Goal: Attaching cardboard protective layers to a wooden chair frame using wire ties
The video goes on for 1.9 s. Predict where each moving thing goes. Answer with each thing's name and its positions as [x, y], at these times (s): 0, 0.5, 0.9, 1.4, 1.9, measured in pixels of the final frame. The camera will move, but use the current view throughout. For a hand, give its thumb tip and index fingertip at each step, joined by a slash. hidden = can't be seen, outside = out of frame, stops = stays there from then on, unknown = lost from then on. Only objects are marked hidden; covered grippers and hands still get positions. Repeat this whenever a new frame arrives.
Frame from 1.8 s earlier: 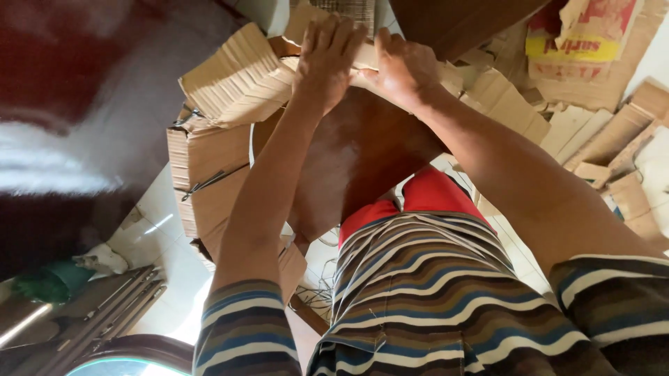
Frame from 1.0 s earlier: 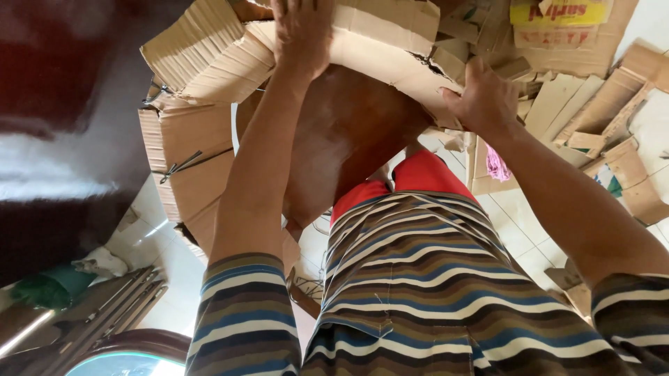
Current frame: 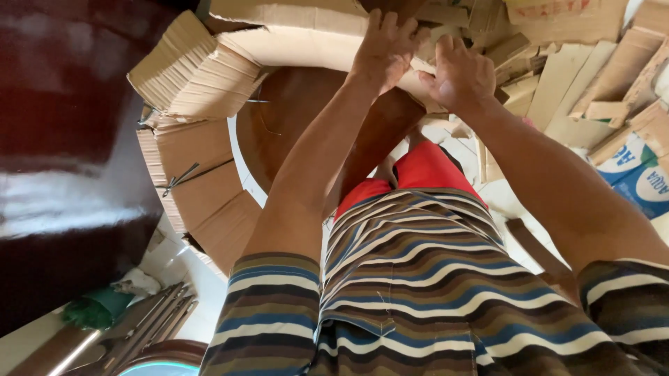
large brown cardboard sheet: [329, 44] [329, 41] [334, 47] [353, 55] [380, 74]
left hand: [401, 59]/[420, 29] [395, 50]/[415, 32] [406, 91]/[426, 46] [382, 227]/[368, 223] [405, 230]/[392, 225]
right hand: [419, 72]/[445, 50] [419, 70]/[445, 51] [416, 68]/[441, 38] [420, 71]/[447, 14] [429, 85]/[448, 17]

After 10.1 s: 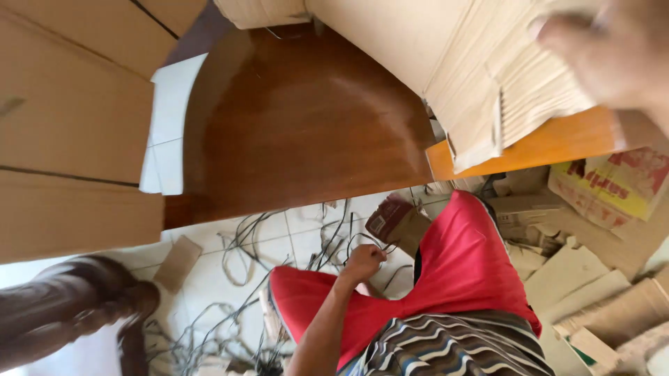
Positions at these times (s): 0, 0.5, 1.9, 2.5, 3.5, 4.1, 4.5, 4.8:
large brown cardboard sheet: [450, 57] outside outside outside outside outside outside outside
dark grey tie strip: [380, 249] [427, 249] outside outside outside outside outside outside
left hand: [385, 253]/[384, 261] [427, 232]/[431, 249] outside/[508, 2] outside/[513, 5] outside [584, 14]/outside outside outside
right hand: [538, 15]/[604, 59] [537, 19]/outside outside/[610, 10] [589, 31]/[617, 10] outside outside outside outside

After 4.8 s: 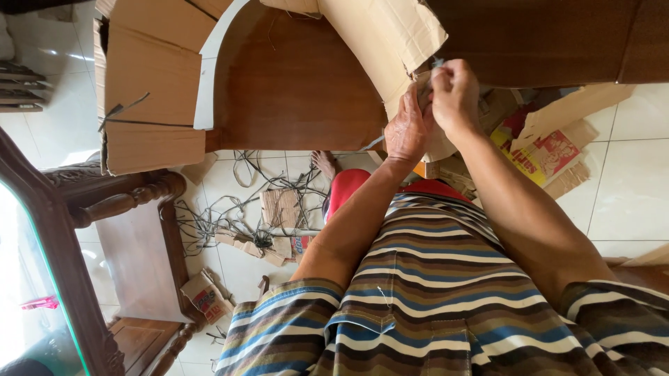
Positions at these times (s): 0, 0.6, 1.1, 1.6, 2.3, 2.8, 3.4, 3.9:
large brown cardboard sheet: [387, 44] [390, 43] [389, 49] [391, 66] [392, 64] [394, 57] [394, 57] [397, 61]
dark grey tie strip: [423, 92] [434, 96] [433, 81] [365, 100] [353, 105] [327, 110] [344, 127] [361, 120]
left hand: [432, 106]/[416, 83] [435, 104]/[421, 106] [433, 103]/[423, 94] [360, 111]/[363, 110] [341, 115]/[343, 113] [334, 142]/[307, 132] [314, 157]/[320, 148] [336, 134]/[345, 118]
right hand: [438, 69]/[436, 69] [462, 84]/[460, 76] [423, 139]/[440, 101] [416, 125]/[441, 93] [416, 122]/[440, 93] [418, 129]/[443, 100] [418, 122]/[440, 96] [419, 122]/[442, 95]

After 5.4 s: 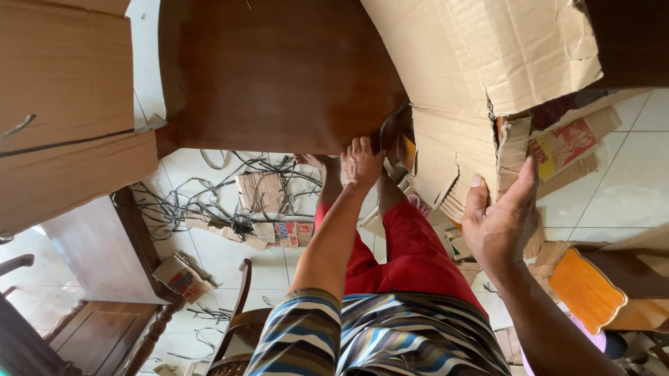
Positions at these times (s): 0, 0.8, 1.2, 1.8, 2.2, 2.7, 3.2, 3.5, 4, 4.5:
large brown cardboard sheet: [465, 78] [478, 76] [482, 70] [486, 57] [521, 10] [495, 14] [472, 20] [462, 20] [442, 20] [444, 25]
dark grey tie strip: [385, 125] [401, 114] [409, 102] hidden hidden hidden hidden hidden hidden hidden
left hand: [385, 154]/[367, 141] [396, 118]/[394, 118] [411, 109]/[406, 106] [449, 95]/[414, 94] [462, 70]/[447, 94] [492, 72]/[463, 96] [426, 97]/[410, 115] [418, 103]/[403, 119] unknown
right hand: [482, 179]/[532, 152] [479, 178]/[529, 154] [476, 180]/[527, 154] [473, 184]/[523, 158] [483, 183]/[535, 149] [496, 184]/[534, 148] [499, 179]/[533, 148] [494, 177]/[527, 144] [479, 179]/[514, 143] [483, 179]/[517, 147]

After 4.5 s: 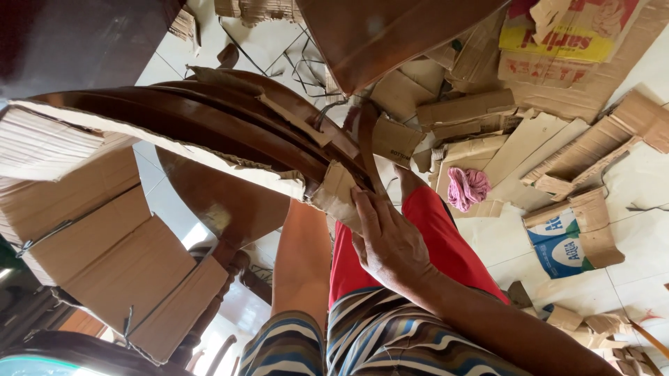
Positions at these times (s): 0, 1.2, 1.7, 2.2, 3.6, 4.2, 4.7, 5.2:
large brown cardboard sheet: [230, 167] [233, 150] [233, 150] [229, 125] [246, 126] [223, 129] [231, 134] [231, 144]
dark grey tie strip: hidden [329, 115] [279, 132] [282, 142] [314, 141] [239, 170] [245, 185] [241, 201]
right hand: [354, 224]/[352, 194] [342, 110]/[332, 100] [264, 105]/[265, 116] [277, 163]/[304, 167] [333, 107]/[317, 100] [256, 179]/[242, 183] [220, 209]/[182, 199] [244, 213]/[242, 212]

